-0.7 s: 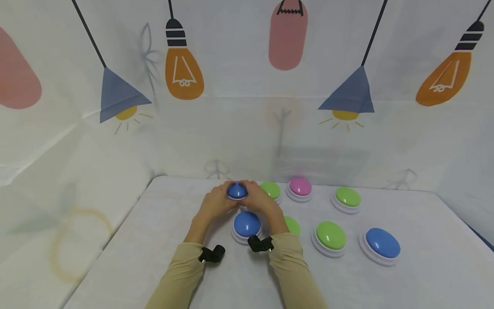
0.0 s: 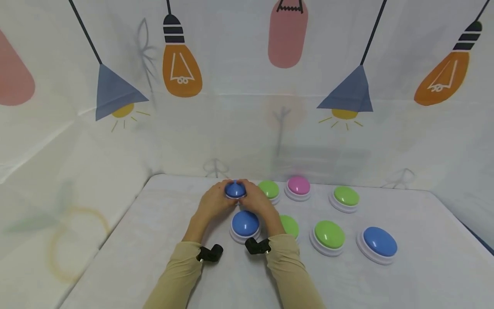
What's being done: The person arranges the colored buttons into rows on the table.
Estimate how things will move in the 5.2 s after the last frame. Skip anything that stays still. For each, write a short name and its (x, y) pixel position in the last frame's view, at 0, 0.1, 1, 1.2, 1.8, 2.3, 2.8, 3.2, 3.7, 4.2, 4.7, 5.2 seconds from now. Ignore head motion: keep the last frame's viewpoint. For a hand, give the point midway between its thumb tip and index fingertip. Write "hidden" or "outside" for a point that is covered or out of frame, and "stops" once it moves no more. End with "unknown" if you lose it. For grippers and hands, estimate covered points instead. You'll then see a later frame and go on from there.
blue button with white base: (235, 191) (235, 191) (235, 190) (235, 188) (239, 185) (246, 191) (248, 200) (246, 214) (248, 233) (242, 254) (240, 267) (237, 269)
left hand: (234, 193) (234, 192) (234, 191) (233, 189) (237, 186) (243, 193) (244, 204) (242, 219) (243, 239) (238, 260) (239, 272) (239, 273)
right hand: (238, 192) (238, 192) (237, 189) (238, 187) (242, 183) (248, 190) (249, 202) (247, 218) (248, 239) (243, 260) (240, 274) (240, 276)

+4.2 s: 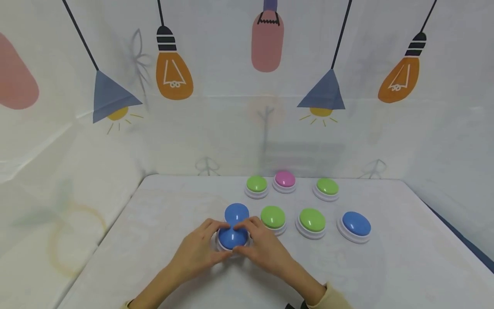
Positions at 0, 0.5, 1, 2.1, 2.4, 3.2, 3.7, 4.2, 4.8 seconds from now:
blue button with white base: (233, 239) (232, 252) stops
left hand: (230, 244) (231, 255) (231, 256) (228, 256) (228, 254) (233, 215) (246, 190) (244, 182) (253, 188)
right hand: (235, 244) (232, 256) (232, 259) (233, 255) (235, 250) (260, 205) (268, 188) (264, 182) (259, 187)

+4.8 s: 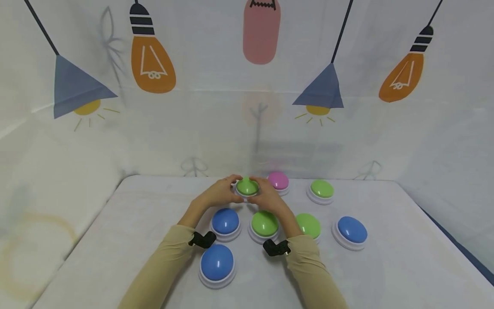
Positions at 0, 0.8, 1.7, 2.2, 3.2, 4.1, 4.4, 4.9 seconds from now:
green button with white base: (247, 188) (246, 189) (246, 188) (246, 185) (248, 183) (256, 190) (256, 190) (265, 206)
left hand: (243, 191) (241, 192) (240, 190) (242, 187) (243, 187) (250, 195) (250, 195) (259, 212)
right hand: (250, 190) (250, 189) (249, 186) (249, 183) (250, 181) (259, 190) (259, 190) (269, 207)

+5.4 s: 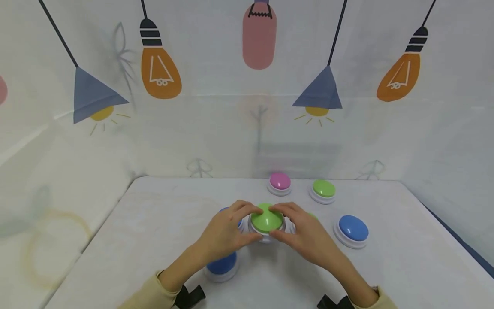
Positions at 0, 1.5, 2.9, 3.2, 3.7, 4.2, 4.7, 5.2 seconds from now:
green button with white base: (266, 221) (269, 263) stops
left hand: (262, 228) (268, 270) (267, 272) (267, 271) (271, 261) (275, 241) (286, 216) (282, 188)
right hand: (271, 224) (273, 269) (272, 271) (273, 270) (275, 260) (279, 237) (290, 208) (291, 187)

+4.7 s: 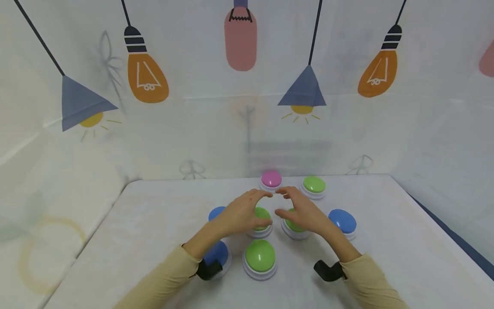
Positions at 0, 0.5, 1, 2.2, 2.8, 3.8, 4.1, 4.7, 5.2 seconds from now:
left hand: (273, 212) (271, 185) (270, 180) (269, 181) (269, 182) (267, 181) (266, 178) (268, 180) (275, 189)
right hand: (278, 204) (279, 184) (277, 179) (275, 181) (276, 181) (274, 178) (274, 176) (276, 177) (284, 188)

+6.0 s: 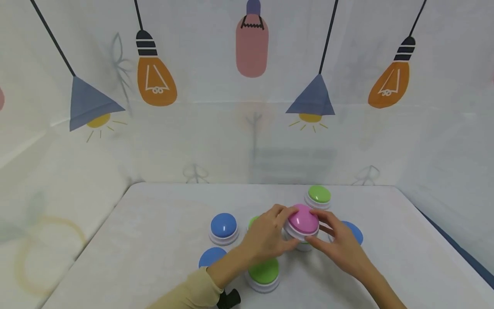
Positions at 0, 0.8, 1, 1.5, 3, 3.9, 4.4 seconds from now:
pink button with white base: (303, 223) (312, 254) (312, 263) (313, 270) stops
left hand: (301, 228) (310, 258) (311, 267) (310, 274) (309, 278) (311, 274) (316, 269)
right hand: (310, 227) (314, 258) (311, 267) (313, 275) (311, 279) (314, 272) (320, 261)

